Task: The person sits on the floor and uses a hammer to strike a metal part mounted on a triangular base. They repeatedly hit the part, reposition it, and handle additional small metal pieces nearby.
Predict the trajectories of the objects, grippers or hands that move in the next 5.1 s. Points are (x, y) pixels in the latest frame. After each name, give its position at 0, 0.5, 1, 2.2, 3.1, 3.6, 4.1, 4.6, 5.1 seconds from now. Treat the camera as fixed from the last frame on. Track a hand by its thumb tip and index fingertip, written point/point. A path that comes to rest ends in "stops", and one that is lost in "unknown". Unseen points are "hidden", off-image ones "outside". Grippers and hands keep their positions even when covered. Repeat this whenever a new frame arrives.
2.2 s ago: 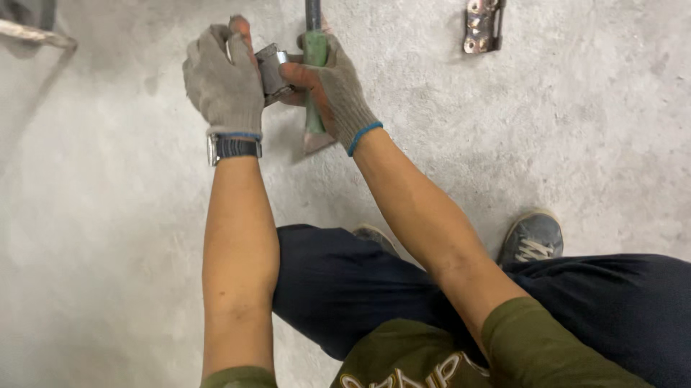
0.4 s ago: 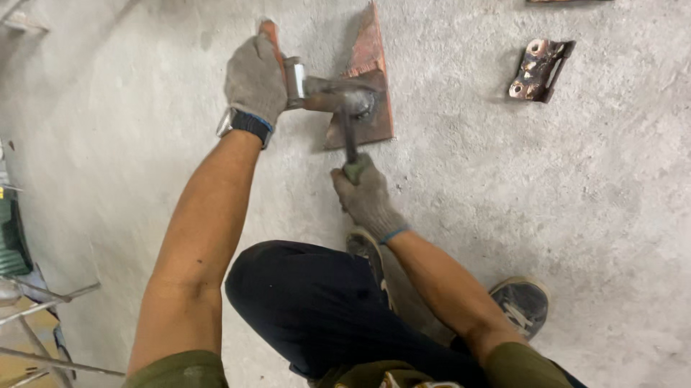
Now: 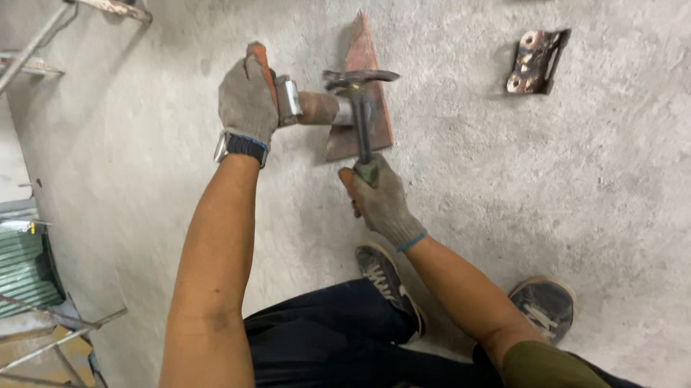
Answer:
claw hammer with green grip: (363, 140) (593, 116) (402, 115) (377, 145) (375, 130) (524, 115) (438, 125) (432, 123) (428, 78)
silver pointed hinge plate: (286, 99) (288, 92) (289, 85) (288, 97) (286, 89) (288, 94) (288, 99) (287, 79) (286, 92)
left hand: (251, 49)/(267, 71) (253, 51)/(262, 66) (254, 40)/(258, 54) (254, 53)/(266, 71) (254, 48)/(263, 58) (254, 53)/(268, 72) (258, 50)/(263, 53) (251, 39)/(265, 54) (243, 49)/(251, 62)
right hand: (348, 172)/(361, 175) (439, 129)/(441, 126) (360, 148)/(370, 154) (350, 171)/(361, 175) (348, 168)/(361, 155) (398, 137)/(392, 142) (391, 154)/(385, 159) (375, 154)/(369, 164) (400, 134)/(421, 125)

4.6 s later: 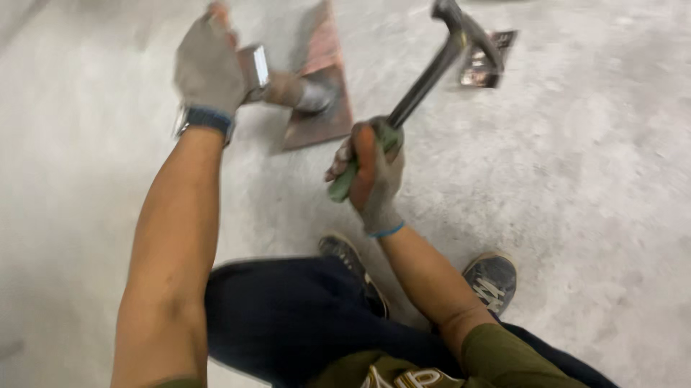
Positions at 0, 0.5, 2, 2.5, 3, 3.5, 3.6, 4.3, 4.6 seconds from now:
claw hammer with green grip: (402, 111) (392, 70) outside stops
silver pointed hinge plate: (252, 68) (253, 80) (236, 95) stops
dark slotted hinge bracket: (486, 63) (486, 63) (486, 63) (486, 63) (475, 64) (460, 100) (457, 109) (464, 108) (467, 102)
scorched cream hinge bracket: outside outside outside (469, 110) (401, 97) (422, 112) (428, 114) (392, 156) (391, 147)
left hand: (212, 21)/(226, 40) (204, 32)/(211, 48) (288, 92)/(240, 66) (436, 146)/(427, 148) (388, 90)/(399, 101) (411, 94)/(420, 114) (418, 102)/(424, 119) (388, 150)/(380, 155) (382, 141)/(386, 154)
right hand: (352, 140)/(345, 151) (372, 122)/(391, 113) outside (488, 85)/(476, 92) (489, 64)/(502, 63) (471, 96)/(471, 86) (466, 112)/(465, 98) (475, 101)/(466, 97) (487, 100)/(478, 90)

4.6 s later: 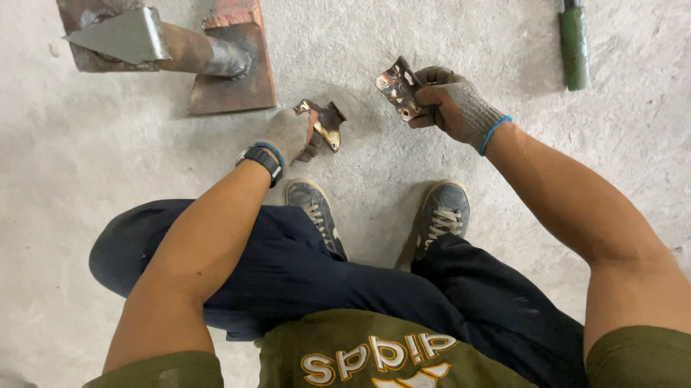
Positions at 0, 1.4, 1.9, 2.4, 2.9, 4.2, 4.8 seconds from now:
silver pointed hinge plate: (124, 37) (124, 37) (124, 37) (134, 34) (318, 84) (364, 81) (359, 83)
dark slotted hinge bracket: (401, 89) (413, 90) (418, 71) (409, 15) (385, 15) (374, 56) (370, 61)
scorched cream hinge bracket: (322, 123) (308, 125) (291, 126) stops
left hand: (312, 115)/(315, 128) (301, 126)/(298, 128) (288, 103)/(220, 42) (177, 91)/(104, 30) (294, 94)/(306, 92) (364, 99)/(365, 107) (356, 97)/(357, 103)
right hand: (419, 96)/(412, 81) (423, 83)/(422, 85) (426, 79)/(424, 65) (452, 46)/(428, 16) (417, 45)/(425, 3) (398, 91)/(397, 61) (392, 96)/(383, 62)

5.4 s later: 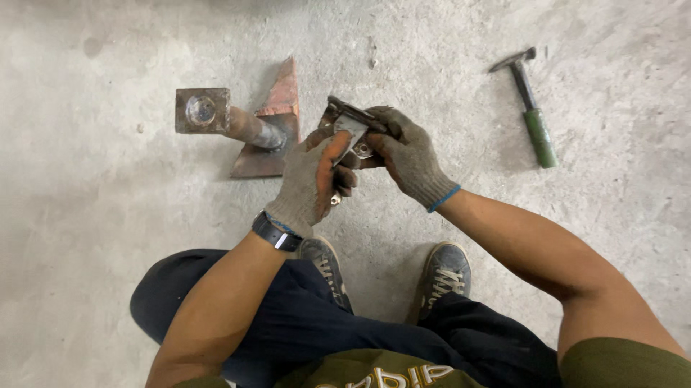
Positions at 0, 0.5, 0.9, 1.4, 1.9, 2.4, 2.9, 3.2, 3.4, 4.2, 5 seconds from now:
silver pointed hinge plate: (348, 131) (360, 122) (403, 91) (378, 86) (374, 92) (376, 98) (366, 103) (367, 121) (374, 131) (225, 89) (187, 110)
dark slotted hinge bracket: (354, 119) (371, 111) (397, 68) (381, 62) (387, 62) (384, 68) (379, 79) (381, 98) (387, 114) (451, 155) (451, 155)
left hand: (344, 132)/(348, 139) (353, 120)/(361, 121) (384, 126)/(387, 95) (362, 103)/(377, 107) (340, 97)/(375, 109) (356, 106)/(373, 113) (357, 116)/(363, 116) (365, 117)/(366, 130) (373, 132)/(367, 141) (194, 97)/(203, 94) (145, 111)/(153, 119)
right hand: (372, 139)/(365, 113) (390, 125)/(382, 101) (434, 101)/(427, 67) (409, 92)/(404, 63) (405, 98)/(399, 72) (401, 105)/(395, 75) (397, 103)/(396, 69) (410, 117)/(388, 93) (406, 120)/(394, 102) (506, 146)/(530, 122) (506, 144)/(529, 133)

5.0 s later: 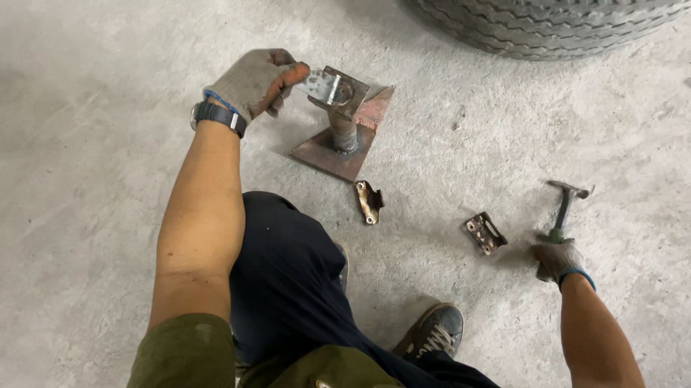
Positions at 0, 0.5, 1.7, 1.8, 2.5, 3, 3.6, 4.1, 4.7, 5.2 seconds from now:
claw hammer with green grip: (558, 226) (559, 231) (423, 167) (413, 170) (348, 182) (356, 187) (365, 180) (373, 179) (354, 188) (357, 197)
silver pointed hinge plate: (322, 86) (310, 75) (345, 168) (344, 168) (343, 171) (340, 176) (345, 162) (341, 170) (343, 170) (338, 181)
left hand: (308, 72)/(300, 79) (300, 58)/(291, 67) (341, 177)/(341, 190) (340, 176)/(337, 190) stops
right hand: (534, 245)/(555, 244) (537, 237)/(535, 242) (417, 198)/(424, 190) (406, 204)/(410, 198) (355, 202)/(353, 213) (361, 205)/(359, 211) (363, 205)/(363, 216) (363, 204)/(365, 206) (356, 210)/(361, 219) (360, 208)/(362, 217)

